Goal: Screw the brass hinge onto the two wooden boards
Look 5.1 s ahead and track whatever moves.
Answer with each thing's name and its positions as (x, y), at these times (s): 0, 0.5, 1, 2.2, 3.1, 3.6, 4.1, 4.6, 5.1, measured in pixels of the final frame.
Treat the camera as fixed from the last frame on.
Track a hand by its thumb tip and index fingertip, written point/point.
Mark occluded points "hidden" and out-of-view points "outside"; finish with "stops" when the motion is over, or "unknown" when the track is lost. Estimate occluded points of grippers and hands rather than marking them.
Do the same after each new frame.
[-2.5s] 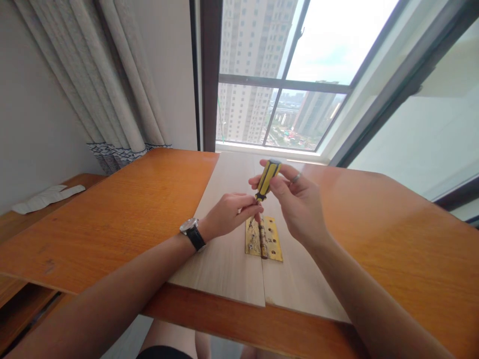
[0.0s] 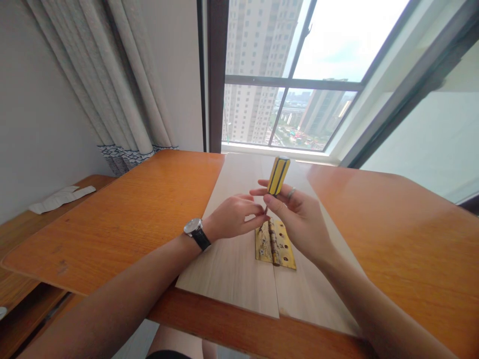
yellow and black screwdriver: (274, 189) (290, 192) (291, 199) (279, 197) (281, 194) (280, 193) (274, 192) (279, 191) (279, 190)
left hand: (267, 217)/(261, 224) (273, 223)/(258, 228) (274, 227)/(259, 231) (273, 222)/(272, 224) (280, 223)/(261, 223) (283, 224)/(261, 222) (283, 226)/(262, 224) (278, 214)/(270, 222) (282, 215)/(266, 223)
right hand: (263, 195)/(255, 190) (277, 193)/(308, 148) (306, 176)/(291, 180) (303, 177)/(272, 178) (280, 186)/(282, 167) (271, 191)/(278, 177) (276, 189)/(271, 169) (274, 191)/(276, 169) (267, 194)/(270, 173)

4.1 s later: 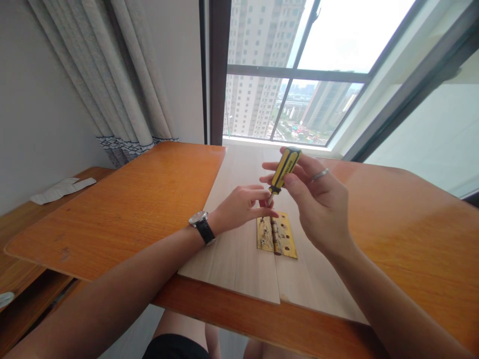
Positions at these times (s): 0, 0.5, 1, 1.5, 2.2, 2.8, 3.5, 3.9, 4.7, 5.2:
left hand: (286, 215)/(265, 214) (281, 203)/(272, 212) (285, 204)/(269, 213) (283, 204)/(267, 212) (278, 207)/(270, 214) (282, 208)/(265, 214) (278, 208)/(270, 214) (276, 201)/(274, 208) (277, 206)/(267, 212) (278, 207)/(268, 210)
right hand: (281, 176)/(277, 156) (279, 179)/(282, 156) (271, 182)/(276, 160) (279, 179)/(279, 151) (277, 182)/(276, 171) (271, 184)/(267, 176) (274, 182)/(276, 167) (282, 174)/(284, 157) (275, 185)/(276, 164) (270, 189)/(275, 166)

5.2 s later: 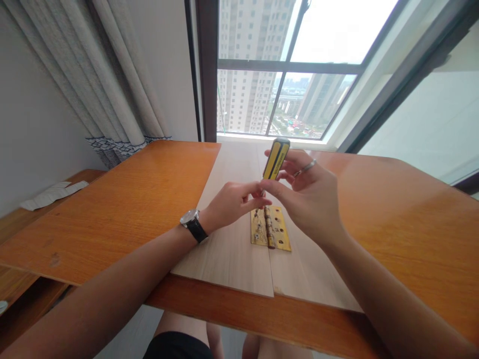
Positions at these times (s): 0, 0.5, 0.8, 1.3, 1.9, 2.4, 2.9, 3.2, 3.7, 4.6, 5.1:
right hand: (261, 183)/(265, 160) (270, 173)/(270, 145) (265, 174)/(269, 155) (267, 171)/(274, 137) (265, 174)/(270, 160) (265, 171)/(261, 163) (267, 172)/(272, 148) (268, 172)/(267, 153) (271, 173)/(273, 146) (264, 175)/(264, 154) (263, 179)/(271, 147)

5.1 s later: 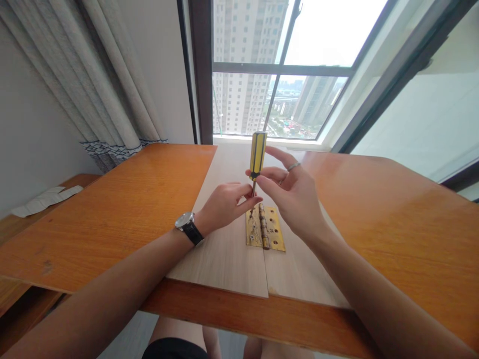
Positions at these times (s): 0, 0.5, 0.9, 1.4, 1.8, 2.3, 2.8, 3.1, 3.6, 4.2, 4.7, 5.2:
yellow and black screwdriver: (256, 169) (257, 169) (260, 169) (261, 171) (260, 170) (269, 169) (259, 168) (262, 169) (261, 168) (275, 169) (261, 169) (264, 169)
right hand: (255, 181)/(263, 150) (260, 178)/(268, 146) (255, 180)/(260, 155) (255, 180)/(256, 166) (255, 180)/(257, 159) (262, 177)/(258, 158) (258, 179)/(270, 141) (252, 182)/(260, 157) (258, 178)/(262, 152) (263, 176)/(265, 147) (259, 177)/(260, 149) (265, 178)/(258, 159)

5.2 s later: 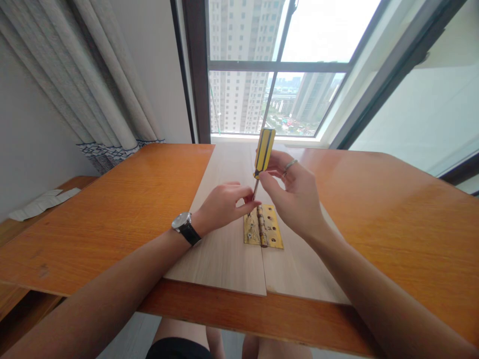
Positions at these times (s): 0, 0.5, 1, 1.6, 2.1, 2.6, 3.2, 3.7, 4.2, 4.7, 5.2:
yellow and black screwdriver: (261, 166) (263, 167) (268, 166) (269, 163) (297, 148) (286, 152) (278, 159) (271, 164) stops
small metal screw: (249, 213) (249, 215) (249, 214) (250, 208) (242, 195) (235, 185) hidden hidden hidden hidden hidden
left hand: (260, 202)/(245, 208) (259, 202)/(245, 210) (259, 202)/(246, 208) (259, 211)/(247, 215) (252, 193)/(247, 199) (233, 183)/(236, 183) (221, 182)/(231, 182) (235, 183)/(243, 181) (226, 180)/(237, 177) (228, 184)/(234, 191) (232, 190)/(234, 194)
right hand: (262, 175)/(254, 155) (253, 175)/(254, 156) (256, 172)/(258, 153) (262, 167)/(261, 153) (288, 149)/(295, 136) (278, 158)/(281, 145) (269, 165)/(273, 149) (265, 169)/(267, 150) stops

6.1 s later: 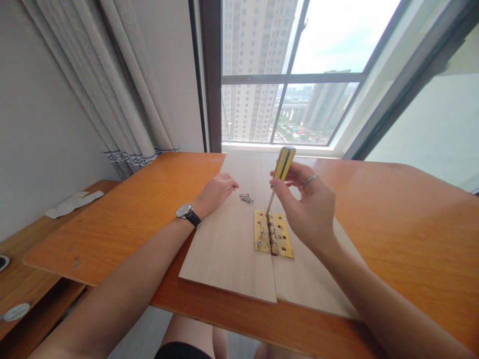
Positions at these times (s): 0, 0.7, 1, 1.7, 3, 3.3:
yellow and black screwdriver: (278, 178) (279, 179) (278, 180) (266, 192) stops
left hand: (234, 187)/(238, 190) (238, 189)/(239, 191) (234, 193)/(237, 197) (248, 202)/(245, 200) stops
right hand: (274, 181)/(275, 164) (275, 182)/(275, 165) (274, 183)/(275, 164) (263, 192)/(262, 179) (262, 197)/(261, 182) (262, 197)/(260, 183)

